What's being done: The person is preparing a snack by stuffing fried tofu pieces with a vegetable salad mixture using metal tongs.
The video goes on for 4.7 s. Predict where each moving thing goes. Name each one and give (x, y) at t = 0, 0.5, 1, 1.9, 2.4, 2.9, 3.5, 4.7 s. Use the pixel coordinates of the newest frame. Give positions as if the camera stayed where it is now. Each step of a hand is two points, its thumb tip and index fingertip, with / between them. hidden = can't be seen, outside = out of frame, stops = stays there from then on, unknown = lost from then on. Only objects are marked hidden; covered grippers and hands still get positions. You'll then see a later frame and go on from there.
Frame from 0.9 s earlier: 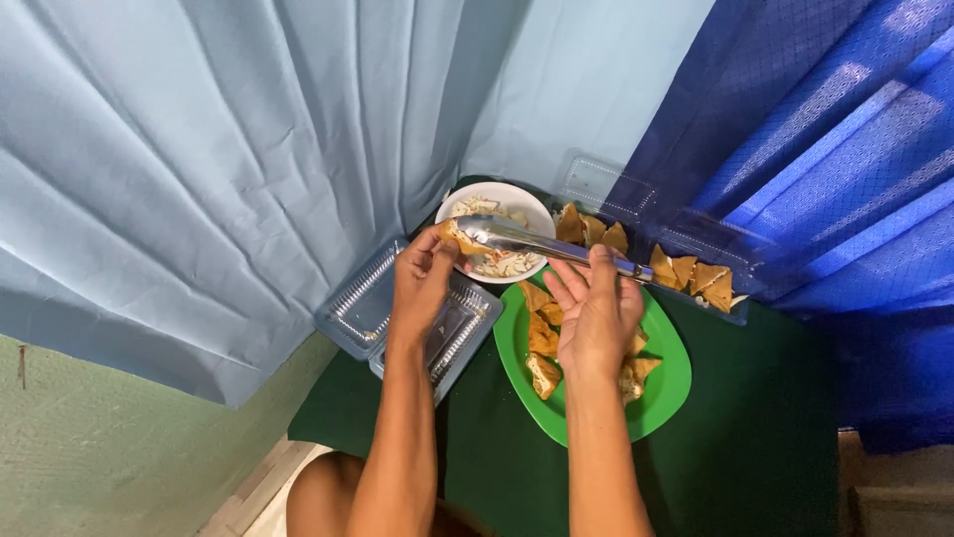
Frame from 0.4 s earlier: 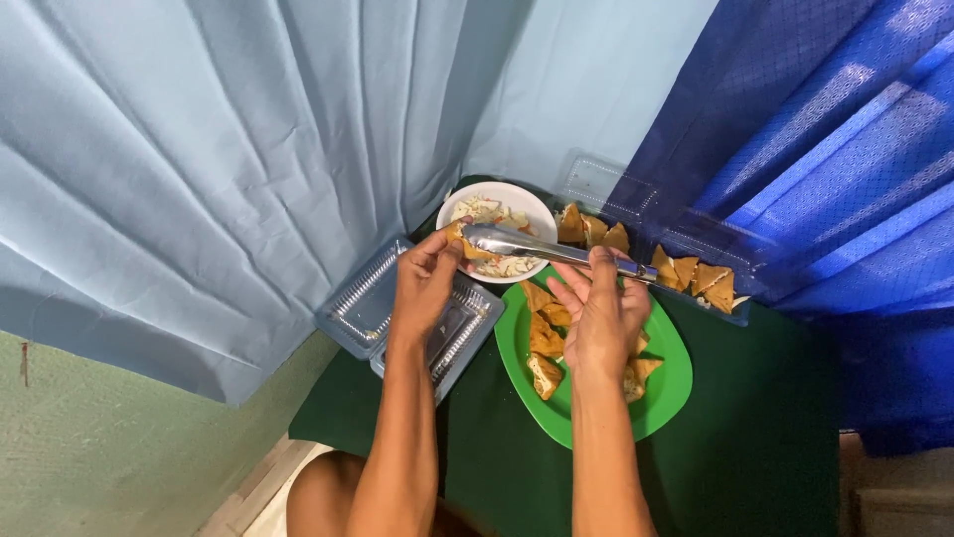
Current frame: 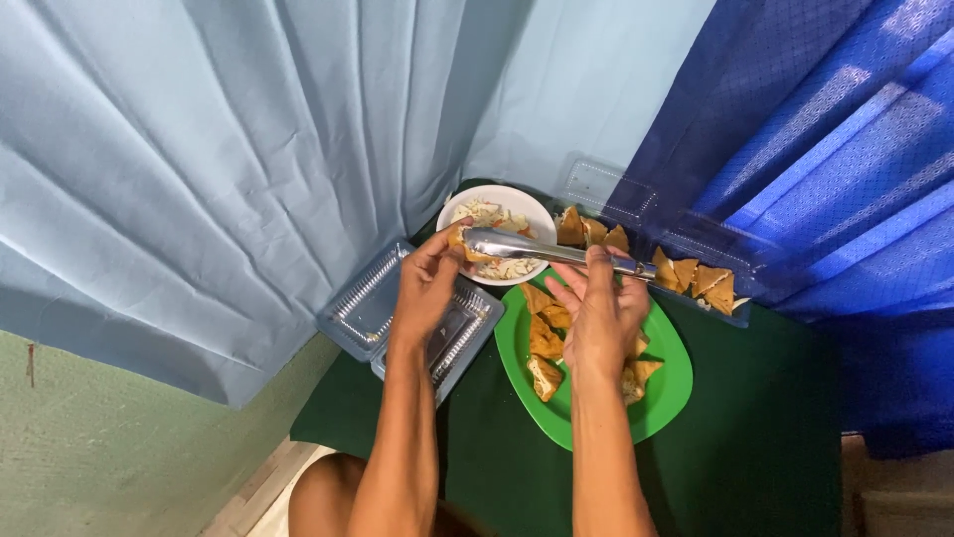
metal tongs: (558, 252) (567, 250) (593, 250) (579, 250) (567, 252) (588, 252) (562, 250) (585, 242)
stuffed fried tofu piece: (467, 245) (463, 243) (454, 231) (440, 226) stops
left hand: (459, 252)/(468, 225) (476, 263)/(469, 226) (468, 245)/(452, 218) (455, 234)/(443, 221) (457, 233)/(440, 217) stops
right hand: (597, 247)/(604, 249) (614, 250)/(618, 253) (638, 250)/(652, 253) (584, 246)/(608, 239) (569, 252)/(598, 243) (602, 251)/(627, 247) (565, 249)/(592, 241) (620, 246)/(638, 246)

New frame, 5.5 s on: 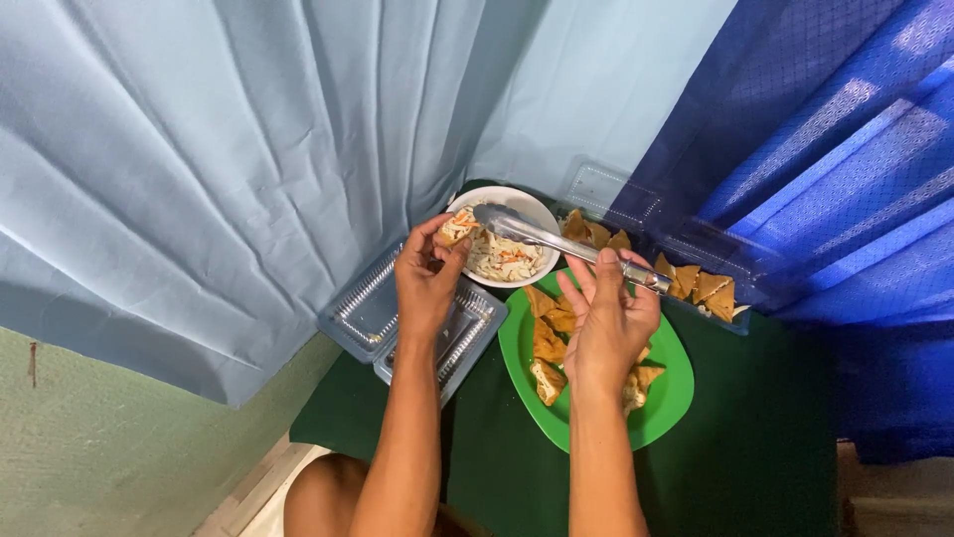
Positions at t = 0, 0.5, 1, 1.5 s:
left hand: (468, 245)/(449, 218) (469, 246)/(453, 219) (458, 248)/(458, 220) (454, 259)/(464, 228)

